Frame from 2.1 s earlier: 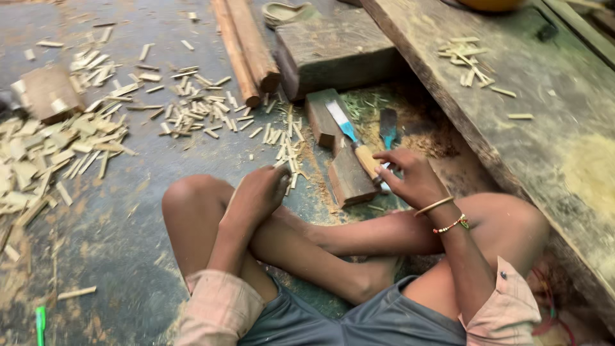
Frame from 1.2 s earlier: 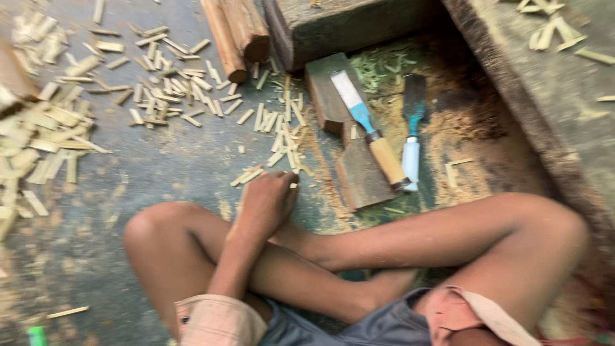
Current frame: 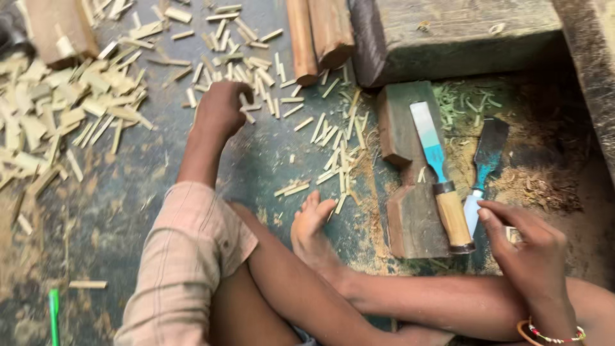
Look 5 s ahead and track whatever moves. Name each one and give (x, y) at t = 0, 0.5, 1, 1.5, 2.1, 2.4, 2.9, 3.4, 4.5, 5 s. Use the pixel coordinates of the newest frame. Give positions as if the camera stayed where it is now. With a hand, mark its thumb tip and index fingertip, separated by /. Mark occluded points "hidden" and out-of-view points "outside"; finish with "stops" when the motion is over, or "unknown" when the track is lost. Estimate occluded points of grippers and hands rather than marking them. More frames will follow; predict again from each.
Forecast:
blue chisel with wooden handle: (439, 173) (439, 173) (444, 185) (439, 182) (438, 181) (438, 179) (437, 174) (439, 176) (433, 172) (442, 171)
left hand: (234, 111)/(246, 100) (258, 116)/(261, 114) (399, 106)/(400, 92) (401, 111)/(404, 101) (402, 118)/(400, 102) (395, 114)/(393, 106) (394, 114)/(391, 103) (396, 114)/(393, 107) (389, 114)/(395, 107) (389, 113)/(393, 106)
right hand: (479, 207)/(480, 195) (465, 185)/(464, 175) (440, 208)/(452, 188) (435, 201)/(444, 186) (434, 203)/(443, 187) (435, 202)/(446, 185) (434, 200)/(446, 179) (435, 200)/(447, 180) (425, 222)/(452, 179) (444, 211)/(462, 187)

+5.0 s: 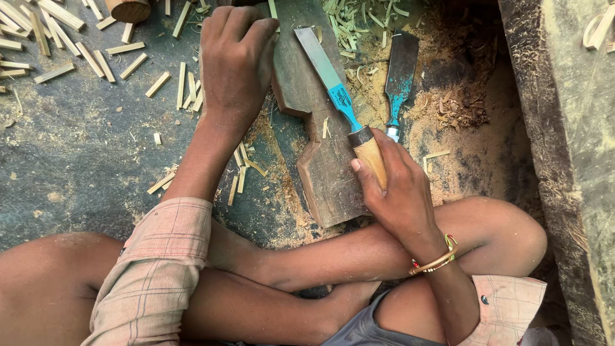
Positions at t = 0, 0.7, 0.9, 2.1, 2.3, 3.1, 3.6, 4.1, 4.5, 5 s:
blue chisel with wooden handle: (348, 111) (338, 110) (335, 108) (342, 94) (352, 93) (326, 101) (322, 94) (315, 88) (355, 91) (356, 87)
small pale wood strip: (273, 12) (276, 17) (274, 17) (272, 26) (272, 29) (267, 15) (263, 5) (258, 11) (262, 13) (264, 9)
left hand: (269, 37)/(272, 26) (269, 36)/(266, 37) (268, 38)/(264, 38) (267, 33)/(262, 33) (266, 37)/(260, 35) (270, 33)/(260, 48) (264, 33)/(256, 33) (259, 50)/(251, 32) (271, 44)/(265, 18) (272, 52)/(277, 31)
right hand: (357, 162)/(373, 128) (351, 162)/(362, 121) (348, 160)/(357, 114) (364, 138)/(370, 100) (371, 143)/(378, 106) (340, 149)/(340, 113) (334, 137)/(332, 99) (340, 142)/(342, 100) (370, 140)/(382, 103) (370, 136)/(380, 102)

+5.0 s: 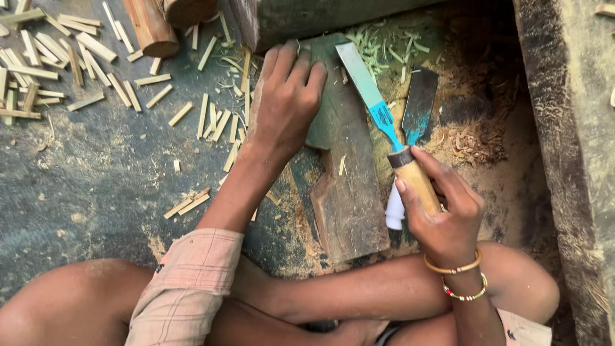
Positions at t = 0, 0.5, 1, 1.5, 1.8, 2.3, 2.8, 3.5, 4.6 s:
blue chisel with wooden handle: (389, 131) (389, 132) (383, 134) (380, 133) (377, 134) (373, 136) (376, 135) (369, 138) (367, 129)
small pale wood strip: (299, 47) (299, 50) (300, 54) (300, 57) (302, 51) (308, 48) (310, 45) (310, 44) (309, 61)
left hand: (303, 88)/(311, 68) (305, 100)/(319, 80) (314, 77)/(317, 59) (308, 77)/(297, 61) (296, 73)/(285, 62) (304, 70)/(292, 67) (302, 68)/(295, 66) (298, 68)/(287, 69) (303, 74)/(286, 72)
right hand: (401, 180)/(415, 149) (400, 181)/(417, 148) (394, 179)/(411, 148) (392, 181)/(409, 150) (392, 182)/(405, 153) (387, 185)/(395, 153) (389, 188)/(395, 156) (379, 190)/(385, 158) (373, 172)/(383, 134)

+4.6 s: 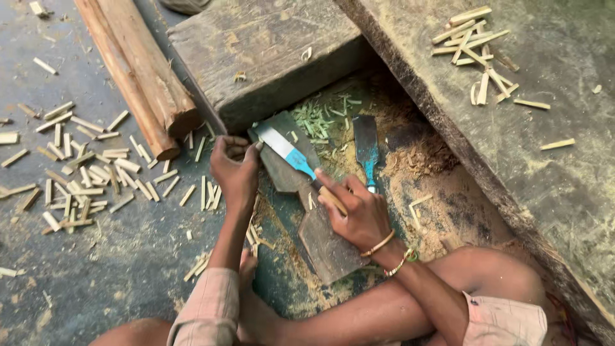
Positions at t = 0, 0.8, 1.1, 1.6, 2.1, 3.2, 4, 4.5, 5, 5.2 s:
blue chisel with wooden handle: (307, 170) (314, 174) (311, 178) (305, 180) (295, 173) (318, 175) (309, 172) (298, 173) (331, 164) (324, 171)
left hand: (257, 147)/(245, 149) (257, 146)/(247, 146) (256, 145)/(245, 147) (256, 146)/(245, 148) (258, 149)/(244, 152) (262, 149)/(256, 146) (268, 148)/(263, 146) (264, 149)/(257, 144) stops
right hand: (324, 201)/(319, 170) (335, 209)/(328, 181) (331, 211)/(323, 185) (326, 212)/(316, 185) (317, 206)/(311, 181) (339, 206)/(340, 180) (331, 205)/(326, 178) (314, 207)/(312, 179) (349, 201)/(353, 176) (344, 203)/(347, 180)

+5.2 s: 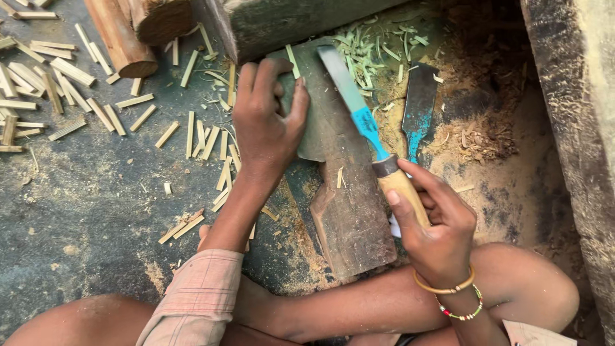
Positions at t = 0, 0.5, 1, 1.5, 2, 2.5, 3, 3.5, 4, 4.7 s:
blue chisel with wooden handle: (374, 139) (370, 142) (378, 136) (376, 136) (375, 141) (373, 146) (363, 147) (352, 130) (366, 149) (354, 133)
left hand: (298, 84)/(289, 73) (297, 83)/(287, 72) (301, 83)/(302, 61) (301, 83)/(300, 49) (298, 85)/(288, 68) (299, 80)/(280, 79) (295, 78)/(273, 74) (290, 83)/(273, 77) (293, 81)/(273, 75) (292, 86)/(271, 71)
right hand: (393, 193)/(404, 161) (390, 194)/(402, 162) (397, 190)/(414, 157) (395, 189)/(414, 154) (395, 193)/(411, 163) (396, 197)/(406, 171) (379, 197)/(390, 175) (369, 183)/(384, 160) (385, 205)/(392, 174) (372, 189)/(388, 160)

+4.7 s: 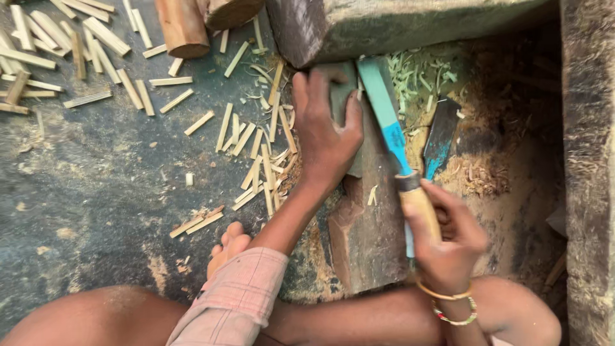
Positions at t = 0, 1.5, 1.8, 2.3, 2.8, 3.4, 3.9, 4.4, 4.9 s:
blue chisel with wooden handle: (399, 153) (410, 174) (411, 172) (416, 169) (410, 163) (399, 147) (414, 164) stops
small pale wood strip: (359, 86) (354, 73) (352, 72) (355, 69) (352, 65) (355, 82) (352, 67) stops
left hand: (352, 99)/(339, 80) (350, 98)/(349, 94) (351, 97)/(339, 92) (349, 94)/(321, 109) (347, 90)/(318, 111) (354, 92)/(322, 116) (356, 94)/(321, 111) (351, 92)/(322, 110) (353, 94)/(322, 106)
right hand: (409, 206)/(429, 182) (421, 225)/(437, 195) (424, 221)/(438, 192) (428, 218)/(444, 189) (423, 213)/(437, 186) (413, 201)/(430, 173) (427, 214)/(443, 187) (433, 217)/(448, 187) (441, 220)/(455, 187)

